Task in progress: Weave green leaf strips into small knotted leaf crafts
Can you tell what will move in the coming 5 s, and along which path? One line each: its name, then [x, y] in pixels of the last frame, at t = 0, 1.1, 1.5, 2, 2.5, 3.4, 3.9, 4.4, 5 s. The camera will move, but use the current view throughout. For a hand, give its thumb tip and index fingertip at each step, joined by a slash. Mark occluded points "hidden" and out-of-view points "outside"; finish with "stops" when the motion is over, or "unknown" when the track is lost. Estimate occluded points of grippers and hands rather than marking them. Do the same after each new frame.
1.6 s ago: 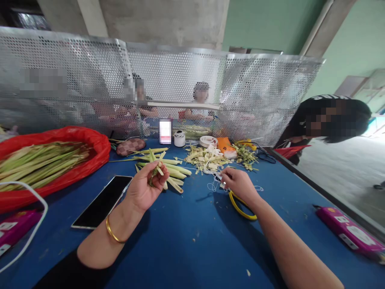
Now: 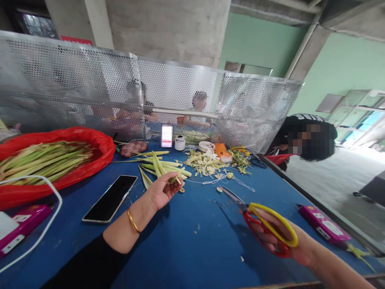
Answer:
knotted green leaf craft: [176, 181] [176, 180] [176, 180] [175, 180] [183, 187] [190, 195] [190, 192] [188, 191] [190, 193]
scissors with red and yellow handles: [256, 217] [221, 202] [221, 202] [231, 213] [243, 207] stops
short thin white thread: [200, 182] [200, 182] [200, 182] [200, 182] [207, 181] [200, 191] [204, 186] [202, 192] [198, 190]
left hand: [178, 175]/[178, 174] [177, 175]/[179, 175] [177, 175]/[179, 175] [178, 174]/[178, 174] [185, 183]/[186, 184] [193, 189]/[194, 193] [195, 188]/[195, 192] [189, 187]/[190, 188] [192, 188]/[194, 191]
right hand: [253, 212]/[249, 218] [217, 189]/[214, 200] [216, 191]/[212, 201] [235, 220]/[226, 203] [209, 178]/[210, 173] [193, 197]/[192, 199] [200, 184]/[201, 191] [198, 187]/[199, 196] [194, 194]/[195, 198]

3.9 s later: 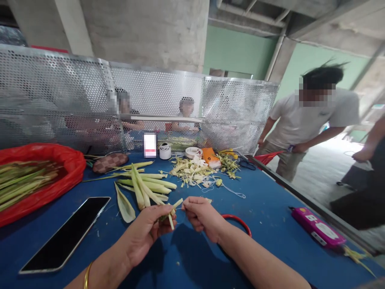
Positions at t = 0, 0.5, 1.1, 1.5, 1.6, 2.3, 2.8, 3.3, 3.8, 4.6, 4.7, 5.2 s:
knotted green leaf craft: [170, 214] [168, 211] [169, 216] [172, 210] [172, 211] [178, 224] [182, 221] [174, 208] [179, 219] [183, 222] [180, 218] [172, 207]
short thin white thread: [180, 209] [177, 217] [169, 217] [168, 212] [167, 212] [169, 221] hidden hidden hidden hidden hidden hidden
left hand: [175, 208]/[176, 212] [170, 207]/[171, 208] [173, 207]/[175, 212] [176, 204]/[176, 214] [177, 204]/[176, 214] [186, 222]/[184, 229] [187, 219]/[187, 226] [178, 203]/[177, 206] [188, 217]/[185, 222] [188, 226]/[191, 224] [186, 220]/[187, 220] [176, 206]/[176, 207]
right hand: [182, 202]/[185, 210] [180, 206]/[182, 216] [173, 217]/[176, 220] [181, 207]/[187, 213] [184, 206]/[185, 213] [185, 212]/[184, 218] [180, 208]/[188, 214] [182, 213]/[181, 221] [186, 209]/[184, 219] [181, 224]/[183, 224] [179, 223]/[180, 222] [181, 214]/[181, 226]

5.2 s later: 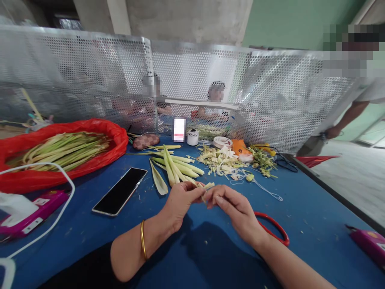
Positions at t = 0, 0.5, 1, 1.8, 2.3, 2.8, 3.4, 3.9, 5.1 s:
knotted green leaf craft: [205, 189] [203, 191] [201, 196] [207, 194] [200, 186] [200, 194] [208, 197] [196, 188] [198, 188]
left hand: [209, 188]/[207, 189] [208, 190]/[206, 191] [210, 199]/[207, 197] [210, 197]/[210, 196] [201, 186]/[201, 185] [204, 196]/[206, 197] [209, 198]/[212, 198] [204, 191]/[204, 190] [202, 192]/[204, 192]

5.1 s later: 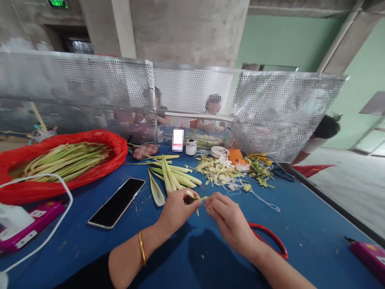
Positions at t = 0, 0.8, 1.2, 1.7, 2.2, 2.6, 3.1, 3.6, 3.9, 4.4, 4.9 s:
knotted green leaf craft: [196, 199] [209, 238] [202, 232] [200, 237] [201, 242] [198, 240] [199, 240] [200, 239] [200, 239] [200, 239] [201, 234]
short thin white thread: [203, 204] [202, 218] [202, 225] [200, 227] [201, 225] [201, 221] stops
left hand: [199, 203]/[201, 203] [209, 245]/[209, 232] [195, 230]/[193, 225] [200, 231]/[196, 236] [198, 226]/[198, 230] [202, 218]/[201, 222] [204, 222]/[206, 224] [206, 226]/[206, 226] [207, 223]/[205, 225] [207, 218]/[204, 221] [206, 219]/[203, 216]
right hand: [210, 208]/[211, 221] [210, 220]/[209, 227] [212, 221]/[209, 231] [209, 223]/[206, 232] [208, 224]/[204, 234] [209, 222]/[207, 234] [206, 219]/[209, 230] [204, 211]/[204, 218] [209, 207]/[205, 208] [209, 220]/[208, 225] [207, 223]/[207, 229]

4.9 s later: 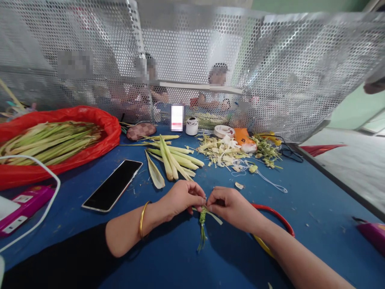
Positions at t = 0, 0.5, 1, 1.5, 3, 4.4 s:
knotted green leaf craft: [203, 217] [202, 215] [200, 213] [197, 210] [198, 203] [197, 211]
left hand: [208, 202]/[205, 199] [202, 202]/[204, 201] [202, 194]/[200, 198] [205, 192]/[205, 195] [196, 186]/[202, 183] [200, 189]/[208, 185]
right hand: [209, 206]/[209, 211] [209, 198]/[204, 197] [208, 200]/[203, 198] [210, 195]/[202, 192] [218, 201]/[211, 206] [214, 205]/[210, 209]

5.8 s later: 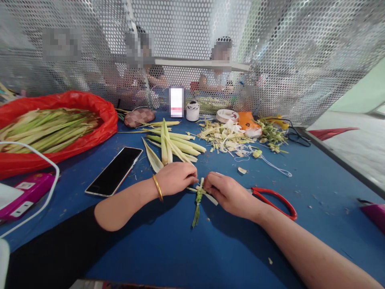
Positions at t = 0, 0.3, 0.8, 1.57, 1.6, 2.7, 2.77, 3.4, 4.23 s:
left hand: [197, 179]/[195, 184] [205, 180]/[199, 185] [206, 175]/[199, 180] [205, 180]/[201, 183] [206, 180]/[202, 184] [206, 185]/[201, 188] [206, 184]/[202, 187] [204, 176]/[189, 184] [198, 182]/[197, 176]

